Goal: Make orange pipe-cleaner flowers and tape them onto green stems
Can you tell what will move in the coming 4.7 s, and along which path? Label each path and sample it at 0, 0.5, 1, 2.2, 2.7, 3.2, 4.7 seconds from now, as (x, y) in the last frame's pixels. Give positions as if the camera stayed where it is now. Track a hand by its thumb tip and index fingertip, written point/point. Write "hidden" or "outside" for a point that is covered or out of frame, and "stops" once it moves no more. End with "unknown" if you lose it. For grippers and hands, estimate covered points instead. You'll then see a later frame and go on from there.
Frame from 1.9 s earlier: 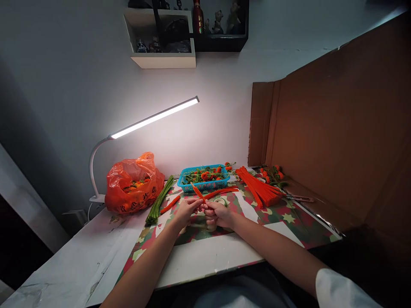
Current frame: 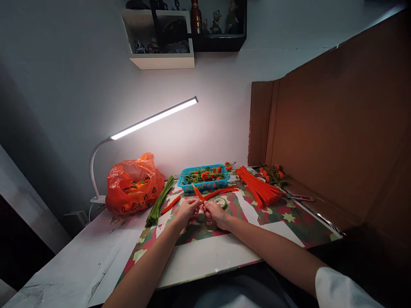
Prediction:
coiled orange pipe cleaner: (199, 194) (201, 194) (202, 195) (200, 198) (201, 199) (192, 200) (199, 203)
thin wooden stick: (199, 195) (200, 193) (200, 193) (199, 197) (199, 198) (193, 201) (196, 198)
left hand: (204, 200)/(200, 208) (204, 199)/(204, 202) (204, 198)/(204, 201) (203, 203)/(201, 208) (195, 192)/(200, 192) (183, 186)/(186, 186) (195, 190)/(199, 195)
right hand: (202, 200)/(205, 209) (203, 201)/(203, 206) (206, 202)/(207, 207) (205, 204)/(206, 211) (201, 204)/(200, 211) (197, 208)/(198, 218) (203, 203)/(196, 211)

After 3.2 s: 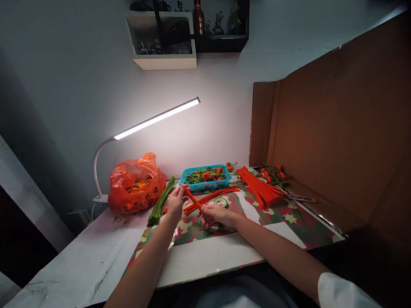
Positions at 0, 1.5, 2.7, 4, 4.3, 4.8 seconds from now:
coiled orange pipe cleaner: (193, 199) (200, 203) (205, 203) (202, 201) stops
thin wooden stick: (195, 201) (198, 198) (203, 197) (200, 196) stops
left hand: (185, 186)/(188, 185) (197, 190)/(200, 195) (203, 197)/(208, 195) (203, 199)/(203, 203) (198, 193)/(202, 187) (200, 195)/(200, 193)
right hand: (198, 208)/(199, 217) (204, 203)/(198, 211) (204, 200)/(200, 206) (203, 209)/(203, 211) (204, 205)/(204, 206) (203, 209)/(202, 211)

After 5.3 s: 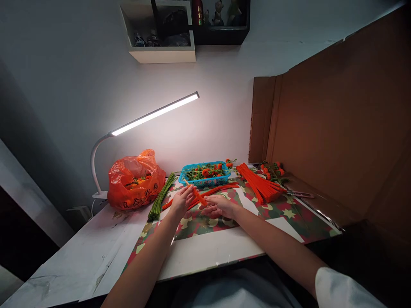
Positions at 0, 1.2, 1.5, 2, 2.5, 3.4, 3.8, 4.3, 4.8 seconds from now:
coiled orange pipe cleaner: (198, 196) (192, 191) (191, 191) (185, 188) (166, 189) (177, 190) (183, 196) (191, 187) (174, 185)
thin wooden stick: (196, 192) (193, 191) (192, 192) (200, 194) (206, 183) (212, 194) (215, 191) (209, 196) (209, 196)
left hand: (194, 186)/(192, 187) (205, 197)/(204, 192) (203, 195)/(200, 190) (195, 190)/(191, 186) (182, 187)/(179, 185) (184, 190)/(184, 191) (178, 199)/(183, 195) (187, 188)/(185, 187) (179, 189)/(180, 185)
right hand: (203, 197)/(202, 203) (203, 196)/(205, 205) (202, 196)/(205, 206) (204, 195)/(209, 202) (221, 185)/(226, 191) (225, 186)/(229, 190) (229, 183)/(233, 188) (225, 187)/(222, 187) (213, 201)/(210, 200)

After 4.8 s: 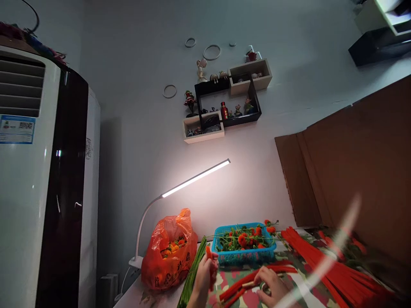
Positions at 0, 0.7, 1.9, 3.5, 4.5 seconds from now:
coiled orange pipe cleaner: (209, 254) (187, 258) (234, 272) (236, 277) (228, 266)
large bundle of green stems: (193, 272) (196, 248) (251, 268) (252, 275) (237, 260)
small bunch of green stems: hidden hidden hidden (282, 268) (280, 251)
left hand: (215, 262)/(216, 256) (191, 263)/(190, 266) (241, 289)/(236, 288) (251, 294)/(246, 292) (241, 276)/(233, 282)
right hand: (262, 292)/(256, 288) (261, 295)/(255, 291) (257, 265)/(262, 278) (258, 274)/(257, 275) (262, 248)/(266, 251)

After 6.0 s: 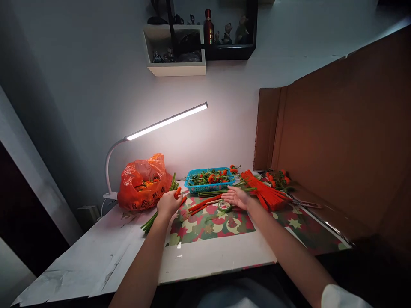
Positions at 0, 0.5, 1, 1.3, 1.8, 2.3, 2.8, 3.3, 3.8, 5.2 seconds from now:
coiled orange pipe cleaner: (178, 192) (197, 203) (200, 200) (195, 197) (191, 198) (195, 192) stops
single green stem: hidden hidden hidden hidden (230, 182) (235, 186) (234, 187) (233, 186) (234, 188) (238, 192)
left hand: (182, 195)/(180, 198) (200, 207)/(197, 210) (202, 205)/(199, 210) (201, 197)/(196, 205) (192, 190)/(195, 192) (189, 190)/(192, 188) (188, 191)/(189, 190) (188, 191)/(189, 190) (189, 191)/(189, 190) (195, 192)/(193, 189)
right hand: (226, 186)/(225, 190) (233, 196)/(229, 194) (231, 196)/(230, 196) (232, 191)/(231, 193) (231, 183)/(230, 187) (227, 182)/(227, 184) (227, 183)/(224, 186) (226, 184)/(224, 186) (225, 185)/(222, 188) (219, 192)/(220, 191)

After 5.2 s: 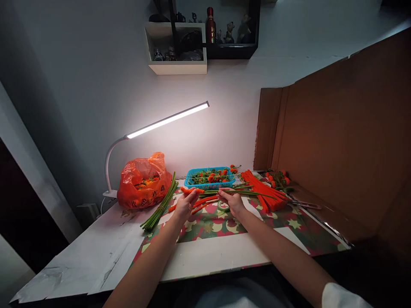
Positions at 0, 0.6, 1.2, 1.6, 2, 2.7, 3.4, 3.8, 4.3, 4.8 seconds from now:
coiled orange pipe cleaner: (192, 191) (199, 194) (195, 192) (194, 192) (198, 194) (196, 193) (196, 193) (200, 194) (197, 196) (211, 212)
single green stem: (238, 192) (231, 195) (229, 195) (229, 194) (228, 196) (224, 197) (217, 195) (215, 195) (215, 190) (212, 192)
left hand: (195, 191)/(193, 189) (202, 195)/(201, 193) (196, 188)/(199, 193) (198, 189)/(200, 194) (203, 192)/(205, 196) (198, 190)/(201, 191) (196, 189)/(198, 191) (202, 192)/(205, 193) (199, 196)/(198, 193) (210, 206)/(214, 205)
right hand: (219, 191)/(220, 190) (214, 197)/(214, 197) (217, 193)/(218, 193) (215, 195)/(216, 196) (214, 198)/(214, 197) (215, 196)/(215, 196) (215, 195)/(215, 195) (214, 197)/(214, 198) (219, 190)/(219, 190) (214, 197)/(212, 198)

